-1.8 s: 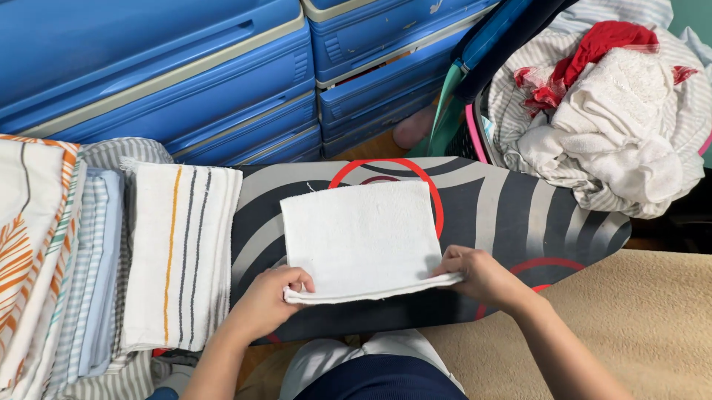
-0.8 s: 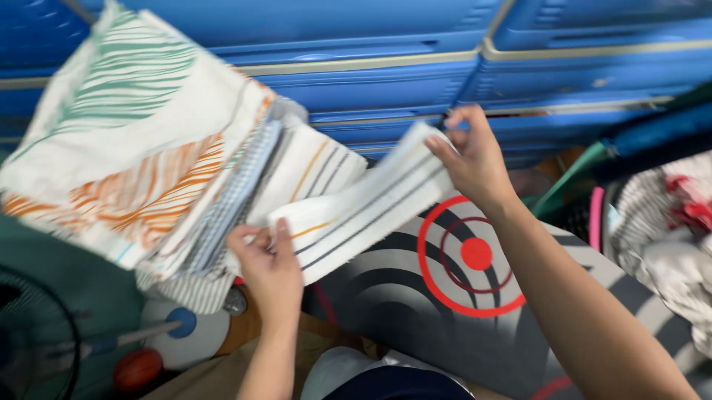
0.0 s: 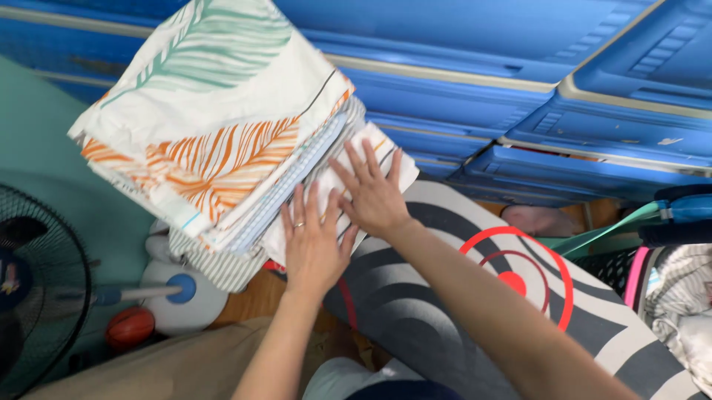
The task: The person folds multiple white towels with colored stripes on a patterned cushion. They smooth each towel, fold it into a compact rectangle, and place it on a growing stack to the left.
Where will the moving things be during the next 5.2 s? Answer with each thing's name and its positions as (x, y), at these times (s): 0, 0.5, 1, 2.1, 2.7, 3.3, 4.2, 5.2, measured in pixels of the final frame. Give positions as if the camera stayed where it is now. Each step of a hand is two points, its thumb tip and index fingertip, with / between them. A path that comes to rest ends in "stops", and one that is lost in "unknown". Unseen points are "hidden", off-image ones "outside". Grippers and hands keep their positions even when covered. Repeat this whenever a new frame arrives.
white towel with yellow and dark stripes: (343, 198) (344, 204) (353, 205) (319, 190) stops
plain white towel: hidden hidden hidden outside (691, 212) (595, 177) (598, 204) (523, 285)
left hand: (357, 228)/(334, 189) (365, 253)/(322, 200) (372, 261)/(335, 204) outside (584, 154)/(599, 156) (699, 28)/outside outside (379, 256)/(394, 249)
right hand: (336, 197)/(332, 157) (375, 170)/(380, 157) (353, 220)/(352, 176) outside outside outside (616, 200)/(630, 177) outside/(574, 357)

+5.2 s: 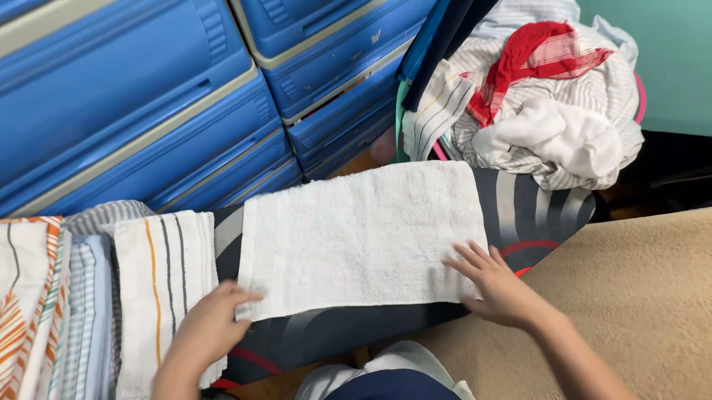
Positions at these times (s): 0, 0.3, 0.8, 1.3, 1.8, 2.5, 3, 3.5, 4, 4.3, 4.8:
plain white towel: (363, 239) (373, 234) (373, 234) (377, 243) (365, 277) (365, 277) (370, 294) (366, 218) (319, 184) (296, 122) (300, 75)
left hand: (245, 320)/(258, 300) (361, 249)/(347, 217) (343, 219)/(329, 189) (263, 245)/(253, 245) (344, 261)/(320, 232) (287, 258)/(261, 230) (274, 281)/(269, 279) (266, 254)/(319, 231) (220, 145)/(235, 118) (153, 48)/(149, 60) (167, 61)/(157, 31)
right hand: (465, 291)/(439, 255) (368, 261)/(367, 226) (376, 211)/(378, 179) (483, 246)/(499, 245) (379, 261)/(390, 227) (417, 230)/(425, 196) (364, 232)/(374, 223) (454, 125)/(406, 130) (468, 76)/(475, 65) (435, 79)/(415, 43) (433, 63)/(434, 42)

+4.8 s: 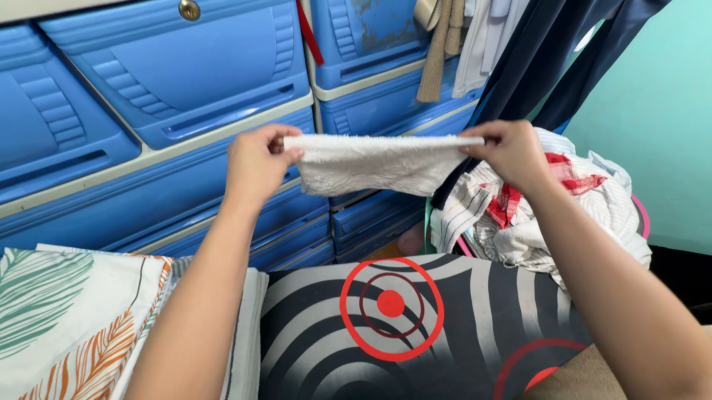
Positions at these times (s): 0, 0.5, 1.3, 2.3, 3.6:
plain white towel: (380, 162) (390, 284) (394, 298) (385, 315) (238, 349)
left hand: (299, 153)/(295, 136) (332, 341)/(332, 334) (347, 269)/(340, 260) (328, 317)/(314, 318) outside
right hand: (468, 154)/(467, 140) (474, 329)/(463, 318) (435, 250)/(441, 246) (438, 289)/(448, 280) (259, 285)/(253, 261)

